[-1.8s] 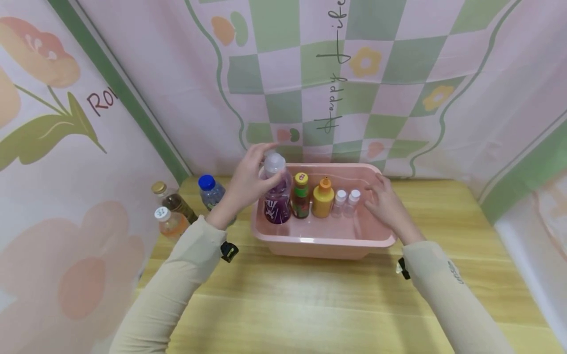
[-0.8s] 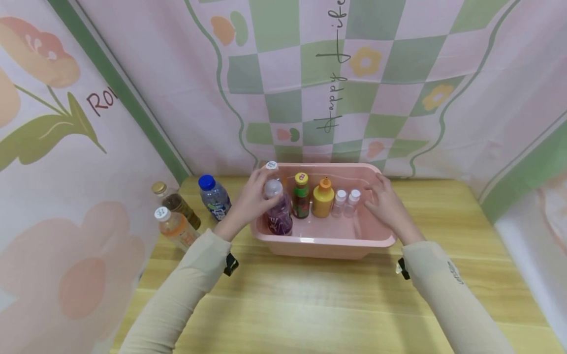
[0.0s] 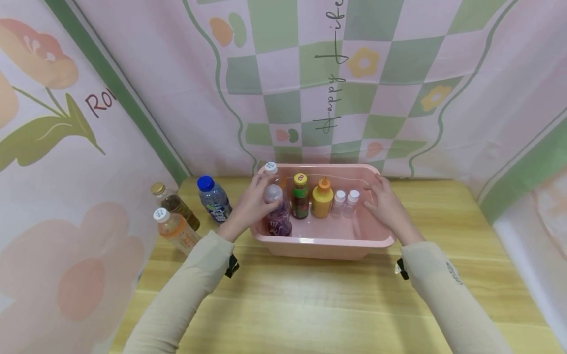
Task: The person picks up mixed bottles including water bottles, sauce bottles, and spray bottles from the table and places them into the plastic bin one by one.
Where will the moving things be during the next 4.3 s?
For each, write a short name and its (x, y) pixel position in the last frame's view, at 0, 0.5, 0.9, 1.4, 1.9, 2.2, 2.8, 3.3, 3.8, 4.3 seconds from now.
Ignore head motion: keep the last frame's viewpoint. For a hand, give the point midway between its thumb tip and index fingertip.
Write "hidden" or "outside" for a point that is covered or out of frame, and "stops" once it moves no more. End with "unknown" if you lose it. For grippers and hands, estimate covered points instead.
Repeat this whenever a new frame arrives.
left hand: (292, 188) (289, 186) (290, 185) (293, 188) (288, 182) (281, 176) (247, 170) (219, 177) (198, 187) (178, 195)

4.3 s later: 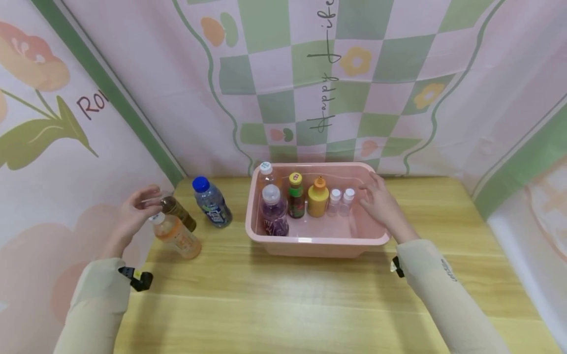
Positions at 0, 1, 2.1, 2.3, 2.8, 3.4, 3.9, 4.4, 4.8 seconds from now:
orange drink bottle with white cap: (177, 236) (177, 237) (180, 237) (183, 236) (192, 226) (199, 208) (205, 199) (221, 198) (239, 198)
left hand: (173, 197) (177, 207) (173, 207) (175, 206) (183, 192) (188, 168) (191, 152) (211, 143) (233, 143)

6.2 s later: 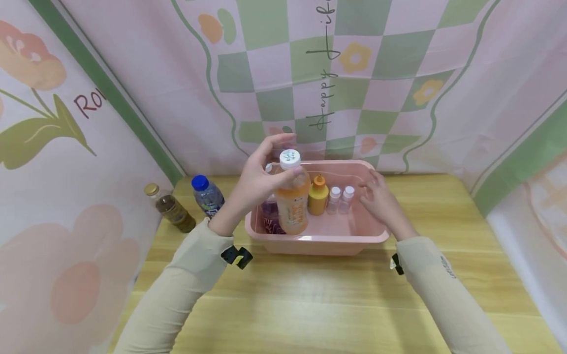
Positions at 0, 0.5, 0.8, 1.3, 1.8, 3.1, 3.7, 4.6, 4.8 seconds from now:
orange drink bottle with white cap: (292, 196) (297, 199) (299, 202) (303, 208) stops
left hand: (309, 153) (315, 161) (317, 167) (323, 182) (325, 186) (322, 184) (320, 183) (321, 178) (321, 178)

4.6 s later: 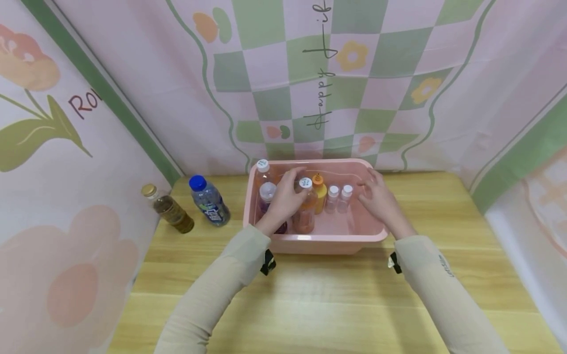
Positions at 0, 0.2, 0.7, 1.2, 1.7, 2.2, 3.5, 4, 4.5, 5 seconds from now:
left hand: (319, 178) (319, 177) (314, 172) (297, 166) (255, 153) (198, 149) (150, 181) (154, 181) (158, 183) (158, 185)

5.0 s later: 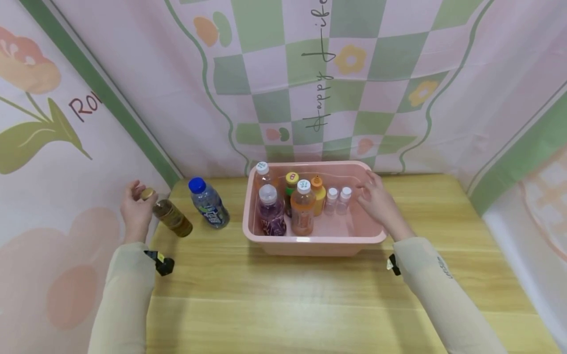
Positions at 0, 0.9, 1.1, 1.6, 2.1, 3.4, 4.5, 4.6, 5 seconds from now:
glass bottle of amber liquid with gold cap: (169, 213) (169, 217) (169, 217) (170, 223) (175, 230) (188, 208) (253, 185) (261, 185) (286, 189)
left hand: (158, 187) (163, 194) (163, 195) (163, 202) (165, 205) (176, 167) (255, 142) (264, 143) (301, 149)

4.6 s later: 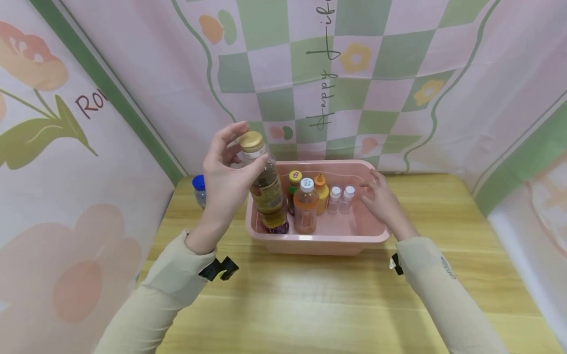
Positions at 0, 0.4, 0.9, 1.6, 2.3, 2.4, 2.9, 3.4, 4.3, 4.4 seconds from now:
glass bottle of amber liquid with gold cap: (265, 184) (290, 187) (323, 191) (334, 198) (336, 206) (335, 206) (332, 208) stops
left hand: (268, 141) (304, 148) (343, 154) (360, 167) (360, 178) (359, 179) (356, 183) (353, 183) stops

